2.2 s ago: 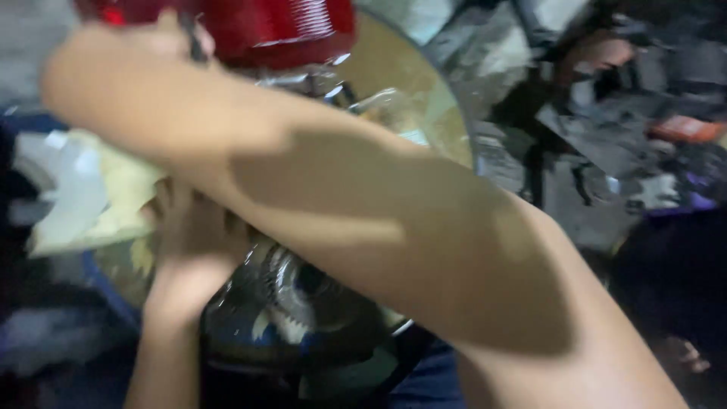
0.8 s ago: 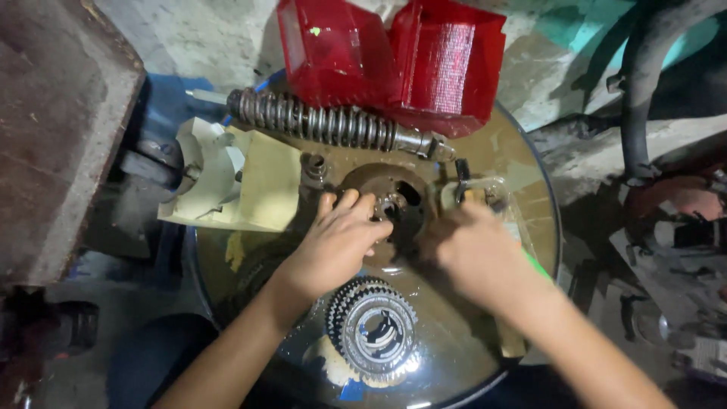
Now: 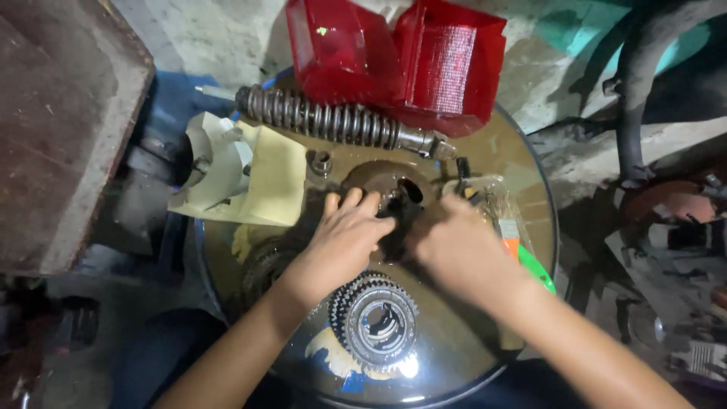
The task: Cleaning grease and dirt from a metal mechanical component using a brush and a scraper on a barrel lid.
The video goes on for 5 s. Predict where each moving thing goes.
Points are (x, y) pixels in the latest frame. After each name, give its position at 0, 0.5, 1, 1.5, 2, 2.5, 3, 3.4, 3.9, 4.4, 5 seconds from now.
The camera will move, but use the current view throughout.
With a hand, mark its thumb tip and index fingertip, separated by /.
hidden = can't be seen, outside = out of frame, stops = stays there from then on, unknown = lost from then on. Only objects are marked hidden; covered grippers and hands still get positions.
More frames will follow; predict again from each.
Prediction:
small black-handled brush: (438, 225) (444, 231) (452, 237) (440, 232) (438, 238) (448, 236) (458, 224) (450, 237) (441, 238) (448, 230) (465, 226)
right hand: (431, 245)/(426, 255) (440, 252)/(433, 260) (440, 256)/(440, 264) (423, 255)/(416, 260) (423, 259)/(423, 269) (443, 259)/(441, 268) (450, 247)/(447, 263) (437, 255)/(437, 264) (433, 255)/(433, 265) (435, 246)/(438, 254) (462, 245)/(460, 249)

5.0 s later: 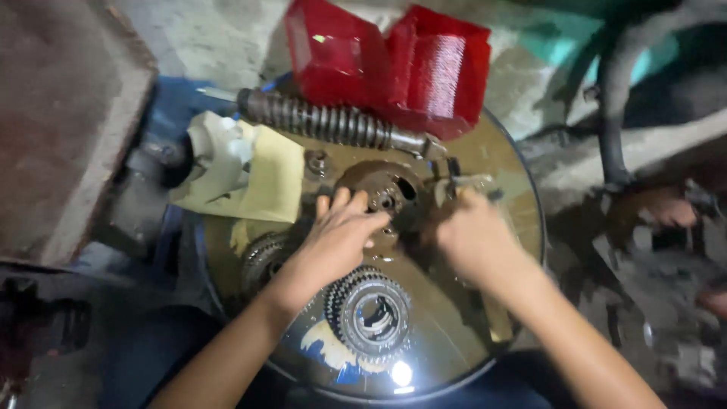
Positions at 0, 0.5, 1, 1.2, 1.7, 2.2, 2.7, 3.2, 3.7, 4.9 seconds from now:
small black-handled brush: (454, 220) (442, 230) (456, 218) (459, 205) (459, 224) (445, 241) (472, 231) (484, 245) (456, 249) (449, 260)
left hand: (371, 243)/(388, 230) (370, 242)/(382, 232) (369, 243)/(381, 231) (369, 242)/(381, 230) (370, 241)/(379, 232) (368, 241)/(376, 232) (365, 241)/(373, 227) (361, 254)/(360, 227) (358, 243)/(362, 230) (349, 240)/(364, 236)
right hand: (452, 239)/(450, 243) (444, 254)/(427, 249) (444, 237)/(433, 241) (458, 228)/(449, 225) (452, 243)/(443, 242) (422, 252)/(420, 249) (455, 238)/(456, 243) (473, 259)/(475, 261) (436, 257)/(437, 245) (446, 273)/(441, 273)

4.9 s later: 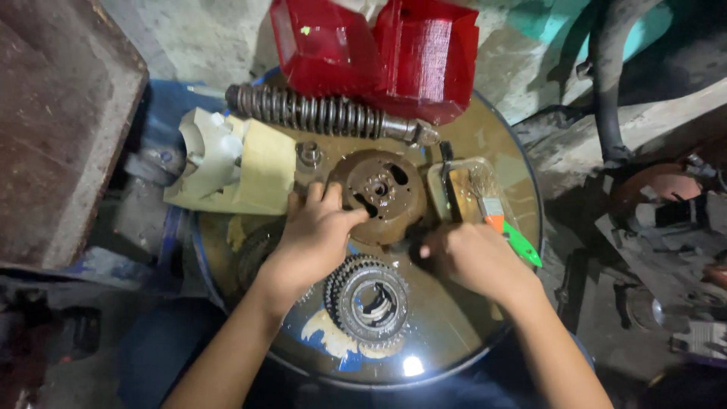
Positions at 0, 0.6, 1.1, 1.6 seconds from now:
left hand: (344, 231)/(359, 225) (344, 234)/(360, 225) (339, 228)/(359, 226) (325, 225)/(366, 215)
right hand: (443, 258)/(438, 259) (455, 267)/(457, 268) (439, 252)/(428, 249) (429, 256)/(446, 261)

